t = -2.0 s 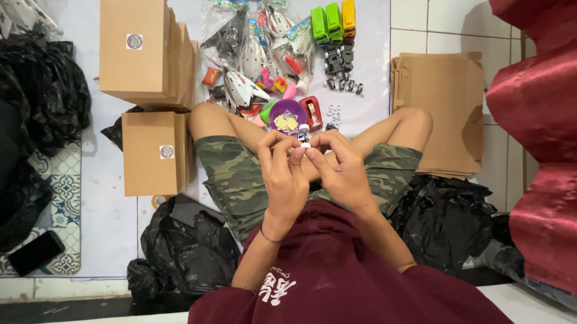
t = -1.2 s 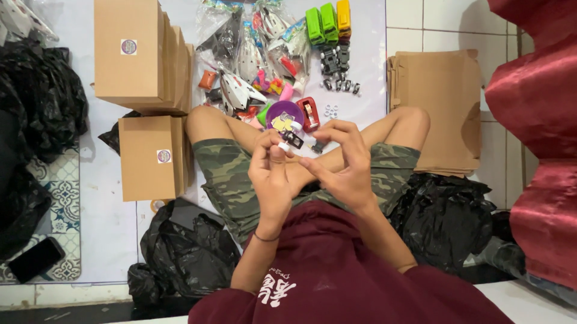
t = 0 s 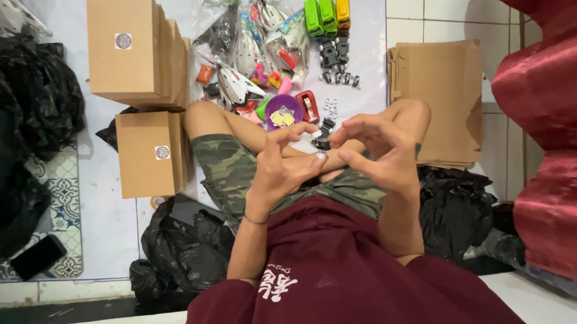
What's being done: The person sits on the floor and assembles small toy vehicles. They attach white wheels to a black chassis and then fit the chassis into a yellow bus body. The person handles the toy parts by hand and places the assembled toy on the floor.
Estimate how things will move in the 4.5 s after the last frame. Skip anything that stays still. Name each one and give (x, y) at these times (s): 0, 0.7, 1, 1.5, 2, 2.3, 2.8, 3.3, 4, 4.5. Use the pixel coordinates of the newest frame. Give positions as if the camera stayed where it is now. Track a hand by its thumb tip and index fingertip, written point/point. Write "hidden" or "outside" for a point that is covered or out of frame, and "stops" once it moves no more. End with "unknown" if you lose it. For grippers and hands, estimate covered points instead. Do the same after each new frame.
small gearbox with white wheels: (321, 144) (354, 138) (364, 138) (380, 137) (366, 132) (367, 134) (346, 138) (335, 136) (343, 138) (353, 142)
black toy chassis: (325, 133) (325, 133) (325, 133) (325, 133) (339, 123) (331, 120) (332, 137) (354, 97) (308, 111) hidden
left hand: (328, 159)/(298, 140) (368, 146)/(350, 129) (377, 153)/(361, 116) (328, 140)/(306, 131) (325, 144)/(315, 141) (314, 138)/(308, 135) (297, 129)/(298, 127) (329, 157)/(307, 112) (293, 143)/(295, 124) (293, 148)/(288, 134)
right hand: (336, 154)/(343, 123) (378, 130)/(358, 120) (370, 135)/(365, 126) (385, 132)/(381, 125) (365, 136)/(363, 126) (375, 129)/(363, 125) (353, 136)/(344, 118) (343, 136)/(341, 117) (347, 153)/(345, 120) (361, 146)/(352, 130)

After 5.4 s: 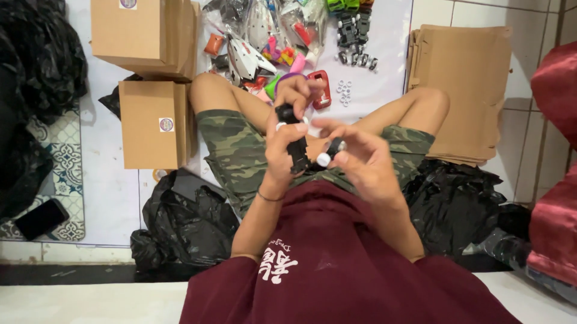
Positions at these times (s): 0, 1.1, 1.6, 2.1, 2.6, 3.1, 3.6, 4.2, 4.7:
small gearbox with white wheels: (333, 150) (335, 144) (327, 146) (327, 156) (324, 164) (330, 182) (331, 187) (320, 136) (323, 132)
black toy chassis: (294, 140) (322, 132) (318, 132) (318, 139) (315, 148) (326, 163) (332, 165) (308, 131) (312, 122)
left hand: (303, 123)/(297, 118) (308, 82)/(338, 112) (286, 83)/(327, 112) (294, 77)/(326, 119) (274, 95)/(324, 140) (283, 108)/(341, 154) (297, 114)/(351, 147) (272, 118)/(302, 101) (302, 122)/(293, 103)
right hand: (333, 154)/(329, 134) (339, 145)/(334, 125) (331, 149)/(332, 127) (329, 155)/(330, 136) (325, 167)/(333, 145) (332, 180)/(339, 164) (332, 182)/(351, 160) (322, 154)/(331, 127) (335, 133)/(334, 116)

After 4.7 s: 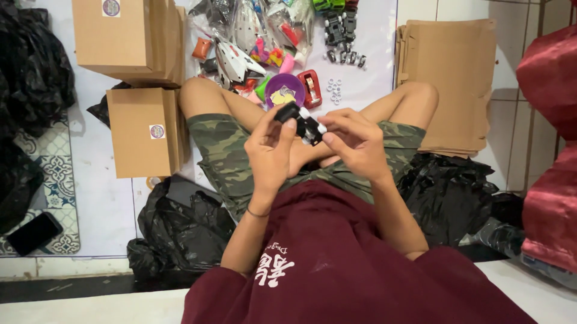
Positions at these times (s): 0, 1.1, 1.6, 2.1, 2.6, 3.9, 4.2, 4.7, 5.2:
small gearbox with white wheels: (313, 133) (311, 127) (312, 123) (312, 122) (318, 131) (345, 168) (347, 166) (345, 154) (339, 152)
black toy chassis: (301, 123) (308, 111) (310, 107) (309, 107) (309, 111) (322, 158) (320, 163) (317, 148) (313, 145)
left hand: (291, 124)/(281, 105) (304, 99)/(307, 77) (306, 94)/(309, 72) (304, 94)/(307, 71) (296, 102)/(289, 72) (328, 183)/(333, 140) (323, 174)/(335, 134) (341, 164)/(320, 101) (343, 159)/(321, 105)
right hand: (324, 133)/(322, 116) (328, 123)/(321, 116) (351, 104)/(325, 115) (345, 107)/(325, 115) (339, 135)/(340, 117) (360, 151)/(363, 144) (356, 166)/(367, 158) (349, 161)/(367, 159) (344, 161)/(362, 160)

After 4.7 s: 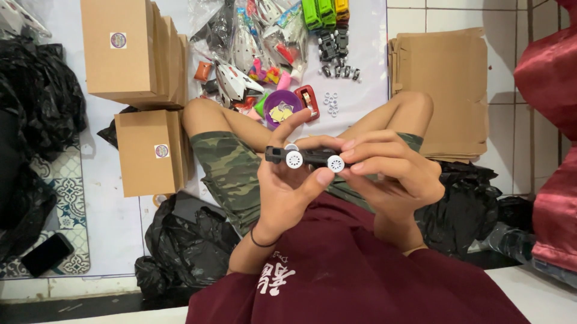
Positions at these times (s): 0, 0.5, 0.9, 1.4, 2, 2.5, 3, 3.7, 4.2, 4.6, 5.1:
small gearbox with white wheels: (333, 162) (327, 161) (326, 157) (321, 144) (302, 140) (311, 136) (319, 132) (324, 126) (324, 119) (311, 138) (311, 125)
black toy chassis: (307, 157) (302, 155) (301, 151) (301, 134) (298, 124) (308, 119) (314, 117) (319, 113) (317, 106) (304, 132) (304, 116)
left hand: (328, 171)/(307, 114) (331, 167)/(309, 118) (326, 160)/(304, 116) (284, 137)/(291, 120) (297, 107)/(298, 103) (302, 102)/(305, 102) (311, 96)/(308, 107) (315, 87)/(304, 105) (310, 85)/(304, 101) (289, 122)/(290, 118) (325, 138)/(289, 88)
right hand: (338, 168)/(354, 166) (333, 169)/(350, 167) (329, 162)/(346, 163) (326, 147)/(338, 130) (322, 130)/(314, 122) (326, 122)/(333, 142) (328, 122)/(331, 136) (347, 120)/(319, 112) (331, 127)/(320, 103) (318, 147)/(322, 135) (318, 136)/(320, 128)

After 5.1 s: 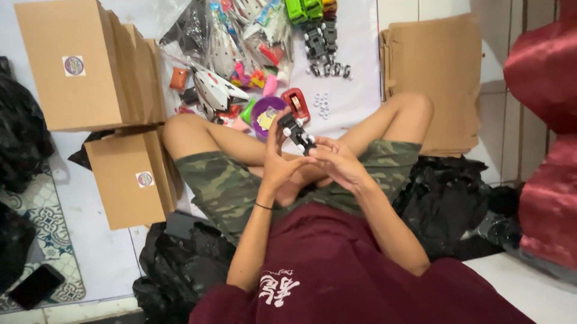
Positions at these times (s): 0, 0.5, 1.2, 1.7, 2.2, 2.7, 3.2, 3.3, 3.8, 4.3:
small gearbox with white wheels: (305, 143) (286, 128) (279, 122) (274, 123) (329, 161) (336, 196) (346, 245) (345, 250) hidden hidden
black toy chassis: (297, 134) (280, 122) (277, 119) (271, 120) (318, 163) (333, 207) (339, 233) (337, 236) (334, 238) (342, 255)
yellow toy bus body: (329, 3) (329, 3) outside (373, 82) (378, 149) (364, 224) (382, 252) (379, 251) (371, 247) (369, 253)
left hand: (321, 162)/(279, 109) (293, 133)/(269, 105) (279, 128)/(270, 110) (255, 123)/(276, 111) (281, 159)/(336, 146) (322, 245)/(342, 165) (353, 283)/(330, 188) (352, 289)/(328, 191) (360, 276)/(311, 205) (368, 286)/(329, 234)
right hand: (312, 152)/(313, 140) outside outside/(348, 2) (389, 76)/(370, 84) (380, 161)/(388, 129) (359, 236)/(367, 198) (391, 241)/(388, 246) (392, 245)/(383, 248) (380, 260)/(378, 236) (370, 262)/(373, 211)

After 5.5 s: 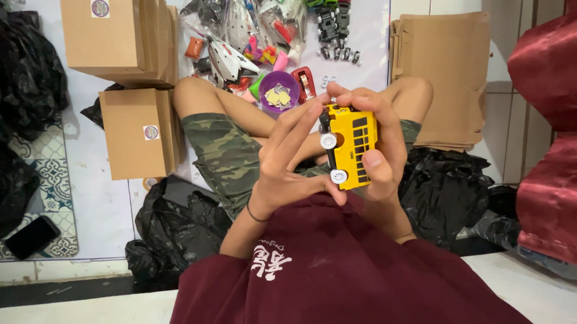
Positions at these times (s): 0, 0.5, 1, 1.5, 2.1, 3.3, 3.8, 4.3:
black toy chassis: (329, 148) (336, 150) (339, 171) (337, 158) (329, 133) (314, 134) (319, 138) (314, 148)
yellow toy bus body: (352, 148) (358, 149) (367, 169) (362, 161) (347, 144) (315, 155) (320, 161) (312, 165)
left hand: (351, 195)/(316, 108) (351, 196)/(326, 118) (350, 213)/(325, 149) (353, 198)/(337, 135) (329, 169)/(327, 117) (307, 189)/(291, 121) (296, 185)/(288, 113) (323, 171)/(286, 107)
right hand: (368, 148)/(356, 106) (374, 154)/(366, 113) (384, 179)/(387, 142) (367, 173)/(375, 130) (330, 168)/(345, 152) (307, 181)/(343, 120) (306, 166)/(334, 134) (314, 161)/(329, 149)

